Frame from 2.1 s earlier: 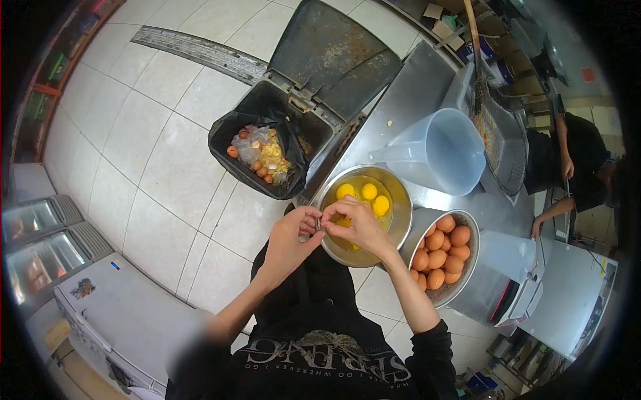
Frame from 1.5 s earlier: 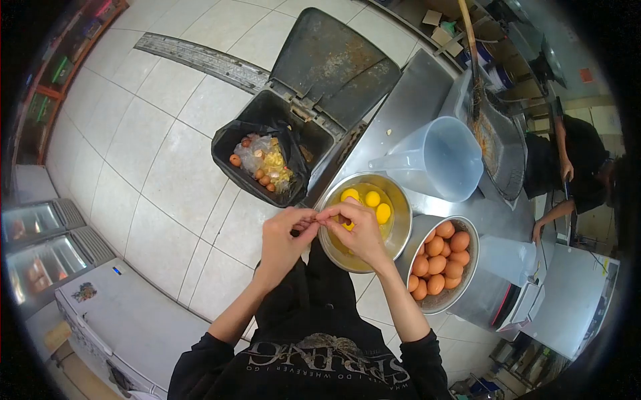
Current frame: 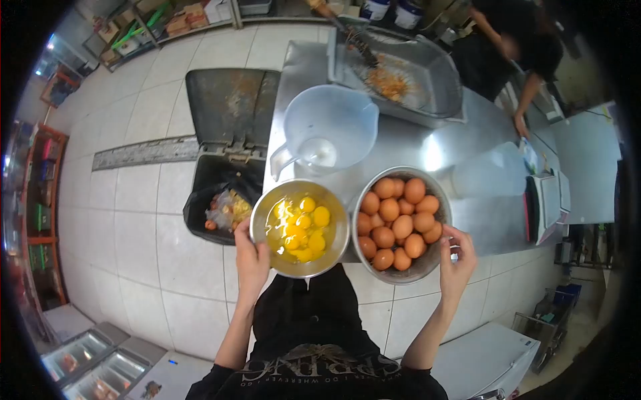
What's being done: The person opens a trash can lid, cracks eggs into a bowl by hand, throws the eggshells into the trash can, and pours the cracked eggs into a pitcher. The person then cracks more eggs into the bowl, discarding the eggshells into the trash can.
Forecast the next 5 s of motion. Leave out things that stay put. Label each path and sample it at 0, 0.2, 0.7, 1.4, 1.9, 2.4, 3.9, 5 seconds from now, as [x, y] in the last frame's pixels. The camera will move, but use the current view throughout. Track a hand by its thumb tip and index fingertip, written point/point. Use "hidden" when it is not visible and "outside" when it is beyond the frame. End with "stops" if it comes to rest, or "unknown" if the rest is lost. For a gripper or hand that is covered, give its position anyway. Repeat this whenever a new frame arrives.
brown egg: hidden hidden [387, 189] [336, 212] [304, 225] [297, 221] [193, 234] hidden
left hand: [262, 241]/[249, 217] [262, 237]/[251, 217] [233, 238]/[219, 222] [315, 228]/[314, 198] [309, 237]/[306, 209] [303, 232]/[294, 207] [189, 234]/[184, 220] [206, 202]/[200, 186]
right hand: [443, 239]/[444, 227] [398, 210]/[399, 191] [377, 188]/[392, 175] [336, 213]/[334, 189] [312, 229]/[297, 204] [307, 222]/[295, 198] [208, 236]/[190, 219] [408, 192]/[415, 176]

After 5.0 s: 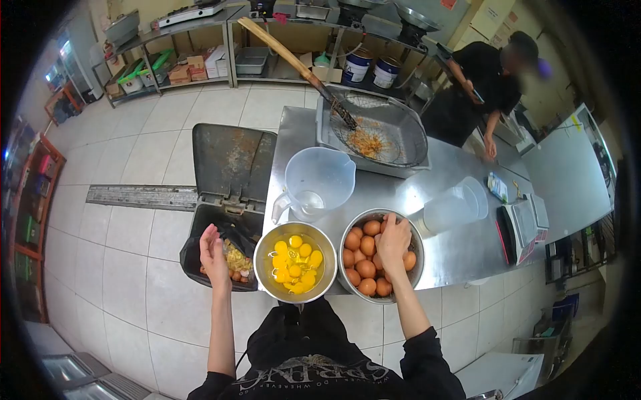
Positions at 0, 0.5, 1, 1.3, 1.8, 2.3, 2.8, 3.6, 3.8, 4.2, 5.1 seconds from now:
steel mixing bowl: [294, 262] [294, 262] [294, 262] [294, 262] [294, 262] [294, 262] [294, 262] [336, 207] [357, 168] [369, 148] [385, 162]
brown egg: [390, 224] [384, 225] [335, 238] [313, 245] [300, 250] [291, 250] [224, 251] hidden hidden hidden hidden
left hand: [217, 237]/[212, 223] [201, 247]/[196, 237] [239, 242]/[237, 232] [317, 255]/[314, 225] [308, 257]/[301, 236] [292, 261]/[292, 238] [235, 260]/[225, 241] [189, 237]/[175, 228] [191, 239]/[178, 229] [181, 249]/[165, 240] [198, 241]/[184, 228]
right hand: [384, 231]/[388, 216] [377, 225]/[386, 209] [332, 248]/[329, 232] [318, 236]/[308, 230] [309, 250]/[296, 232] [308, 254]/[292, 234] [314, 295]/[335, 289] [363, 249]/[355, 246] [379, 206]/[373, 202] [387, 177]/[386, 172] [369, 194]/[363, 193]

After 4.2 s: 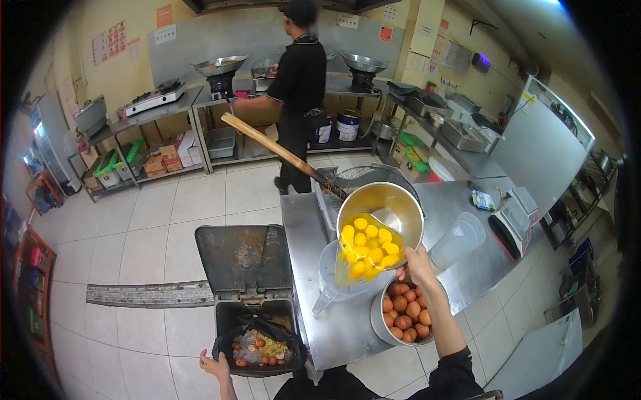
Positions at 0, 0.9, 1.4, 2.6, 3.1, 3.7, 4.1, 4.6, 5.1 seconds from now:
steel mixing bowl: [380, 226] [395, 232] [334, 352] [344, 340] stops
brown egg: hidden hidden hidden [370, 320] [347, 340] hidden hidden hidden hidden
brown egg: hidden hidden hidden hidden hidden [420, 290] [405, 301] [377, 313] [355, 331]
left hand: [220, 353]/[202, 347] [241, 344]/[223, 335] [296, 350]/[296, 344] [376, 328]/[367, 308] [348, 346]/[344, 330] [281, 343]/[246, 340] [275, 355]/[249, 351] [364, 332]/[357, 316] [363, 337]/[352, 324]
right hand: [404, 247]/[399, 241] [390, 264]/[385, 265] [364, 365]/[363, 368] [371, 313]/[362, 305] [362, 338]/[344, 326] [421, 288]/[415, 286] [414, 294]/[399, 289] [376, 316]/[371, 298] [364, 333]/[348, 320]

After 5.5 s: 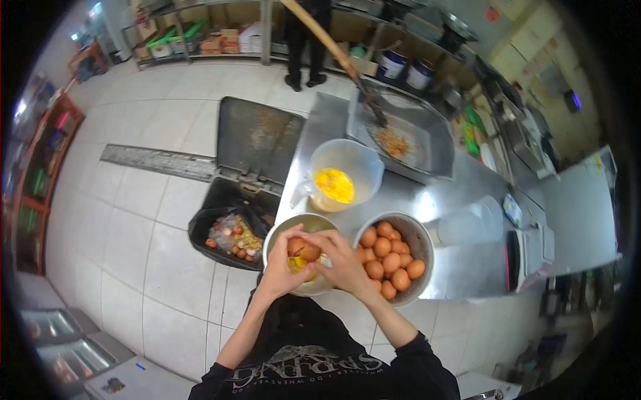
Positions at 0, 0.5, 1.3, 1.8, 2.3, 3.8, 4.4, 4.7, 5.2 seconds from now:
brown egg: hidden [397, 254] [338, 244] [300, 249] [238, 252] hidden hidden hidden hidden
brown egg: hidden hidden hidden hidden [384, 247] [303, 243] [233, 242] hidden hidden
brown egg: hidden hidden hidden hidden [374, 269] [374, 269] [376, 268] [382, 246] [346, 237]
left hand: [311, 260]/[303, 231] [237, 229]/[222, 212] [332, 258]/[332, 231] [299, 260]/[301, 238] [259, 258]/[241, 236] [300, 254]/[301, 236] [241, 238]/[219, 222] [225, 230]/[202, 219] [320, 247]/[322, 225]
right hand: [316, 262]/[305, 234] [386, 271]/[393, 250] [333, 243]/[333, 225] [318, 261]/[305, 231] [377, 246]/[386, 233] [321, 250]/[310, 229] [377, 274]/[376, 260] [383, 241]/[377, 233] [338, 241]/[340, 222]

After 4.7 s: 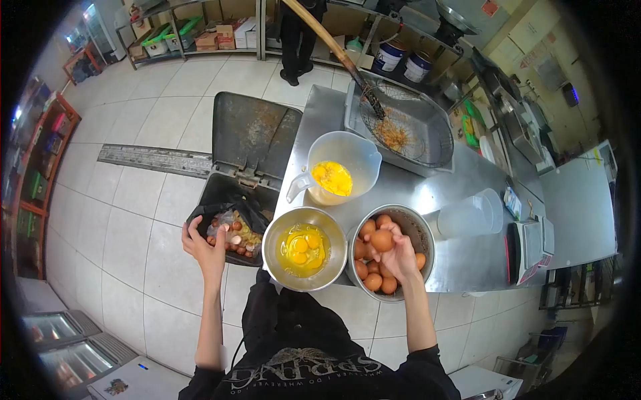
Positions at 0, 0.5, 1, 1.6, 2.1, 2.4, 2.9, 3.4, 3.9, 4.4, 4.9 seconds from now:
brown egg: [382, 240] [345, 231] [311, 244] [240, 250] hidden hidden hidden hidden hidden hidden hidden
brown egg: hidden hidden hidden hidden [383, 233] [351, 231] [323, 240] [302, 237] hidden hidden hidden
brown egg: hidden hidden hidden hidden hidden hidden hidden hidden [370, 230] [358, 227] [334, 240]
left hand: [222, 226]/[198, 215] [318, 241]/[320, 219] [311, 252]/[312, 230] [257, 251]/[234, 233] [219, 229]/[189, 216] [280, 230]/[264, 204] [323, 251]/[321, 225] [302, 247]/[303, 222] [237, 242]/[222, 218] [249, 228]/[245, 208] [330, 252]/[333, 223]
right hand: [383, 234]/[377, 226] [336, 235]/[339, 215] [316, 254]/[309, 222] [346, 248]/[349, 227] [380, 235]/[382, 218] [344, 238]/[344, 219] [328, 247]/[322, 221] [321, 254]/[310, 224] [362, 230]/[370, 218] [353, 232]/[359, 214] [335, 241]/[329, 219]

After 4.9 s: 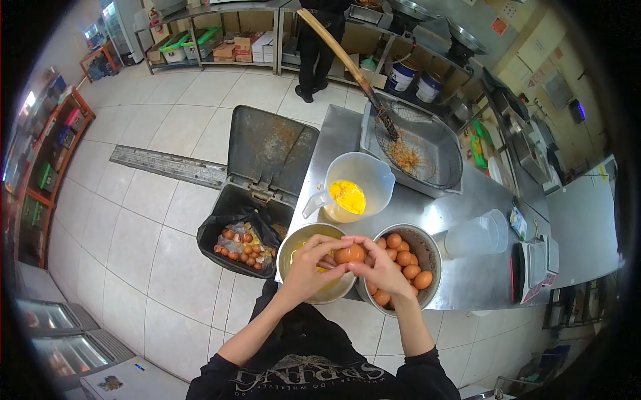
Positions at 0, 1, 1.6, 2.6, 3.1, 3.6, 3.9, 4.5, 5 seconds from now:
brown egg: [350, 255] [251, 250] hidden hidden hidden hidden hidden hidden hidden
brown egg: hidden [377, 263] [365, 248] [314, 251] [257, 249] hidden hidden hidden hidden
brown egg: hidden hidden hidden hidden [380, 266] [378, 269] [395, 246] [346, 254] [329, 264]
left hand: [345, 266]/[349, 239] [263, 250]/[245, 236] [278, 236]/[269, 222] [315, 260]/[315, 243] [273, 253]/[251, 234] [240, 232]/[227, 223] [246, 232]/[233, 222] [342, 265]/[343, 240] [326, 270]/[324, 252]
right hand: [351, 256]/[345, 235] [369, 268]/[373, 248] [358, 255]/[361, 238] [332, 262]/[324, 238] [389, 265]/[389, 252] [378, 273]/[380, 258] [387, 252]/[394, 232] [347, 262]/[346, 237] [331, 272]/[323, 244]

